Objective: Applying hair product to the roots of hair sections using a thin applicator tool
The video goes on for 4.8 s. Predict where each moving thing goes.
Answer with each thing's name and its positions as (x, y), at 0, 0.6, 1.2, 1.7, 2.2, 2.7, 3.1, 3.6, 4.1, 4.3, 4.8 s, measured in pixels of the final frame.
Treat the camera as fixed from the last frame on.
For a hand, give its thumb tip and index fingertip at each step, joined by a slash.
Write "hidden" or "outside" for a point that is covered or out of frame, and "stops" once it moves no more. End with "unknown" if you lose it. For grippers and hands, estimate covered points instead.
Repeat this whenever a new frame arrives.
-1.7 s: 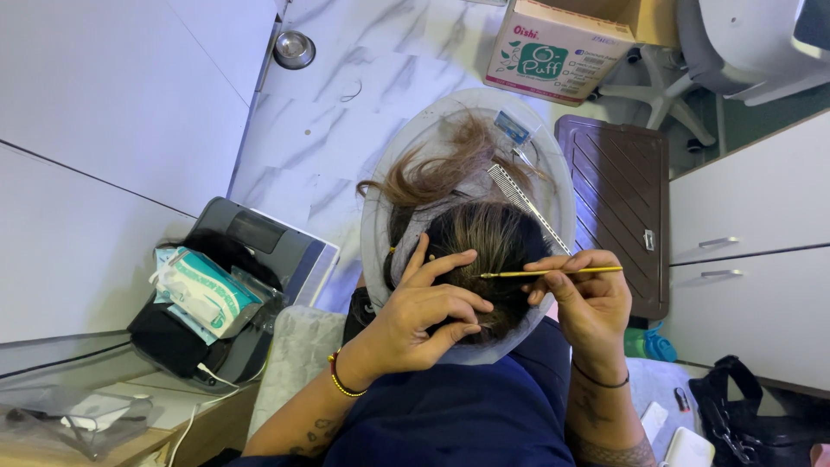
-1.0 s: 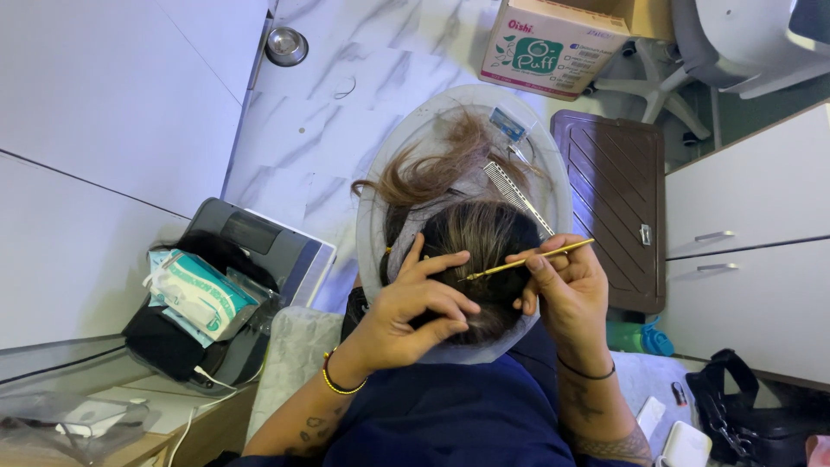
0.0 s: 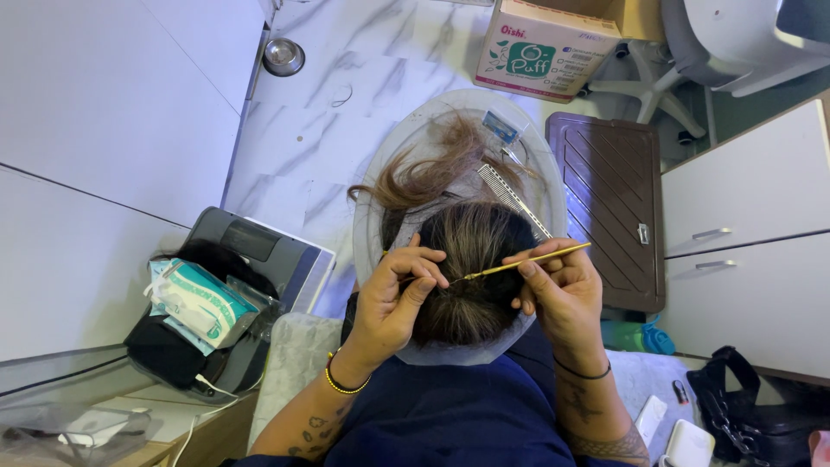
thin gold hair tool: (527, 261) (537, 260) (540, 267) (543, 242) (592, 238) (540, 267) (537, 261) (525, 260) (525, 260) (525, 260) (537, 258)
left hand: (431, 275)/(428, 283) (435, 274)/(433, 284) (426, 272)/(426, 280) (438, 299)/(434, 303) (473, 328)/(467, 335) (472, 329)/(467, 333) (472, 328)/(466, 333) (450, 289)/(440, 286) (433, 279)/(433, 285) (428, 276)/(426, 284) (437, 278)/(435, 286)
right hand: (526, 263)/(540, 249) (536, 259)/(549, 250) (541, 260)/(552, 258) (545, 239)/(556, 239) (594, 238)/(597, 242) (538, 272)/(556, 263) (537, 262)/(550, 255) (528, 259)/(541, 248) (528, 258)/(541, 247) (527, 259)/(541, 248) (541, 254)/(554, 246)

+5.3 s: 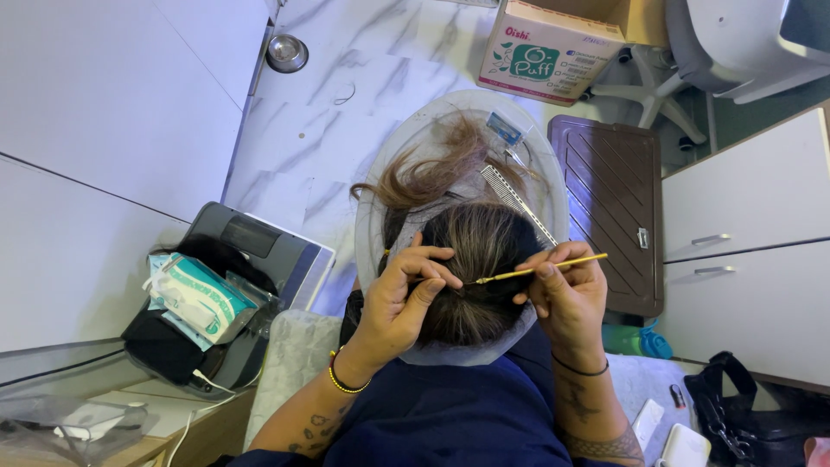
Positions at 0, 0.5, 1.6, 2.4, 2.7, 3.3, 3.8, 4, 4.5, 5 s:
thin gold hair tool: (541, 269) (552, 245) (601, 230) (540, 269) (540, 269) (530, 262) (532, 263) (531, 263) (536, 259) (539, 270)
left hand: (441, 277)/(438, 285) (446, 281)/(440, 291) (406, 202)/(398, 203) (466, 330)/(460, 329) (466, 330)/(460, 329) (448, 314)/(441, 310) (443, 280)/(437, 277) (434, 277)/(432, 281) stops
right hand: (545, 262)/(557, 259) (555, 241)/(570, 240) (608, 229)/(614, 234) (542, 270)/(559, 259) (540, 270)/(556, 260) (531, 259)/(545, 250) (532, 261)/(547, 252) (532, 261)/(546, 252) (540, 257)/(556, 249) (543, 260)/(555, 259)

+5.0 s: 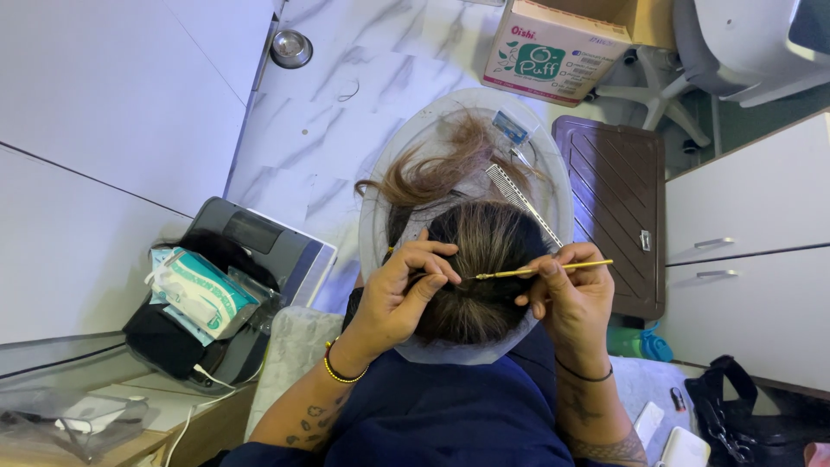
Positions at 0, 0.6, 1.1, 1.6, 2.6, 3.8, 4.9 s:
thin gold hair tool: (543, 270) (534, 243) (584, 226) (649, 233) (546, 276) (532, 262) (532, 261)
left hand: (445, 274)/(441, 281) (442, 285)/(439, 292) (452, 248)/(448, 255) (401, 212)/(396, 213) (470, 327)/(465, 328) (444, 287)/(437, 284) (429, 274)/(429, 280)
right hand: (547, 260)/(559, 259) (533, 236)/(549, 238) (590, 220)/(598, 226) (658, 233)/(659, 238) (547, 277)/(568, 263) (533, 263)/(548, 253) (533, 262)/(549, 251)

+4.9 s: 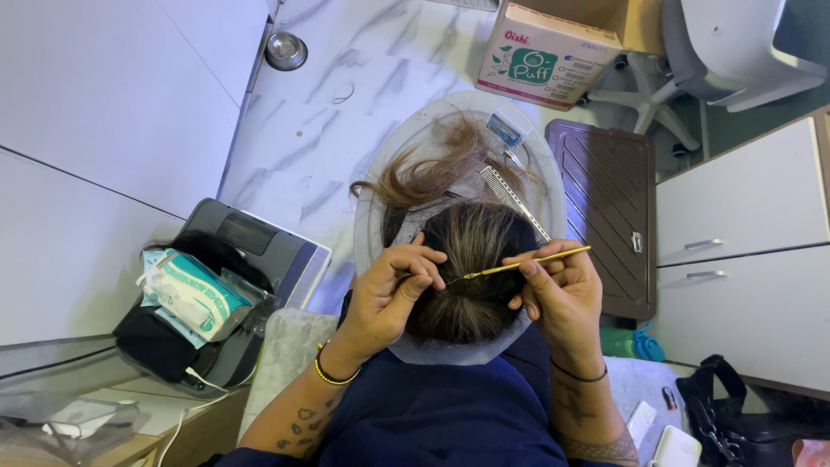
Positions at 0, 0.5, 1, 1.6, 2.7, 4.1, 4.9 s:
thin gold hair tool: (527, 262) (529, 265) (533, 262) (536, 226) (539, 268) (526, 261) (531, 264)
left hand: (426, 274)/(425, 281) (438, 279)/(435, 286) (435, 279)/(431, 285) (442, 310)/(440, 311) (477, 327)/(472, 328) (434, 279)/(433, 283) (440, 277)/(439, 284)
right hand: (528, 263)/(544, 252) (531, 264)/(547, 256) (534, 259)/(549, 255) (536, 222)/(552, 227) (538, 271)/(556, 258) (528, 261)/(542, 251) (533, 264)/(549, 254)

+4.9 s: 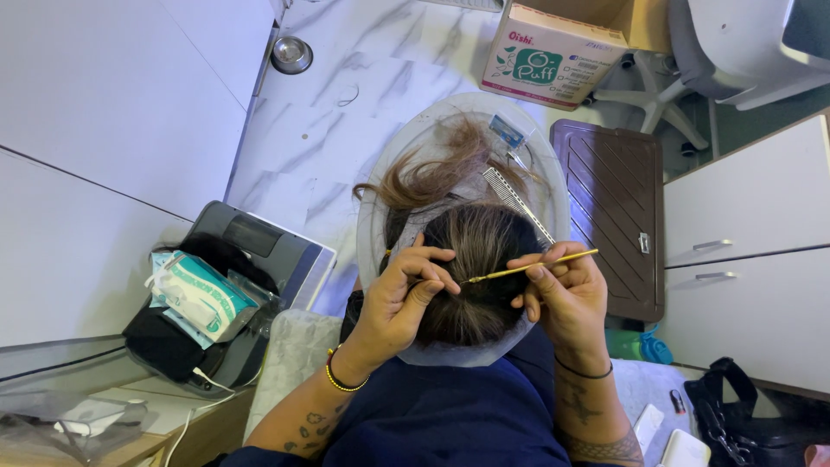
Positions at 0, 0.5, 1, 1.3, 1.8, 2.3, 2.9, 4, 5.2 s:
thin gold hair tool: (533, 266) (539, 270) (532, 246) (539, 224) (556, 269) (543, 275) (528, 261) (536, 256) (539, 232)
left hand: (440, 279)/(439, 286) (431, 275)/(431, 283) (431, 283)/(428, 289) (412, 302)/(408, 303) (475, 329)/(469, 329) (475, 329)/(469, 328) (462, 321)/(457, 322) (437, 280)/(436, 287) (436, 300)/(430, 304)
right hand: (535, 266)/(551, 255) (541, 268)/(557, 264) (530, 243)/(547, 239) (537, 221)/(554, 225) (562, 268)/(574, 259) (542, 276)/(559, 268) (531, 262)/(543, 252) (539, 256)/(550, 246) (541, 227)/(556, 227)

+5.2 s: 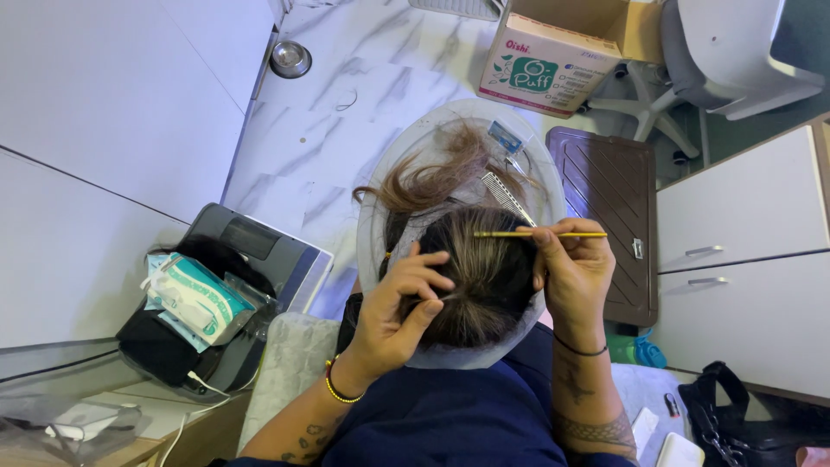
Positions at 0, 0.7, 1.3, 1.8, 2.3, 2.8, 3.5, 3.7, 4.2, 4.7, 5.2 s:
thin gold hair tool: (539, 235) (544, 276) (544, 276) (545, 277) (530, 267) (530, 268) (532, 268) (535, 267) (543, 277) (540, 256) (580, 232)
left hand: (440, 300)/(434, 303) (475, 330)/(470, 334) (481, 333)/(472, 332) (482, 334)/(474, 334) (458, 313)/(451, 313) (450, 281)/(443, 279) (440, 278)/(438, 286) (445, 279)/(443, 285) (449, 282)/(448, 288) (453, 287)/(450, 291) (486, 330)/(479, 331)
right hand: (542, 229)/(556, 230) (548, 280)/(564, 274) (546, 278)/(564, 269) (546, 276)/(563, 269) (536, 263)/(547, 255) (537, 265)/(549, 257) (538, 266)/(551, 256) (542, 264)/(556, 255) (548, 272)/(560, 269) (546, 252)/(560, 251) (587, 229)/(595, 233)

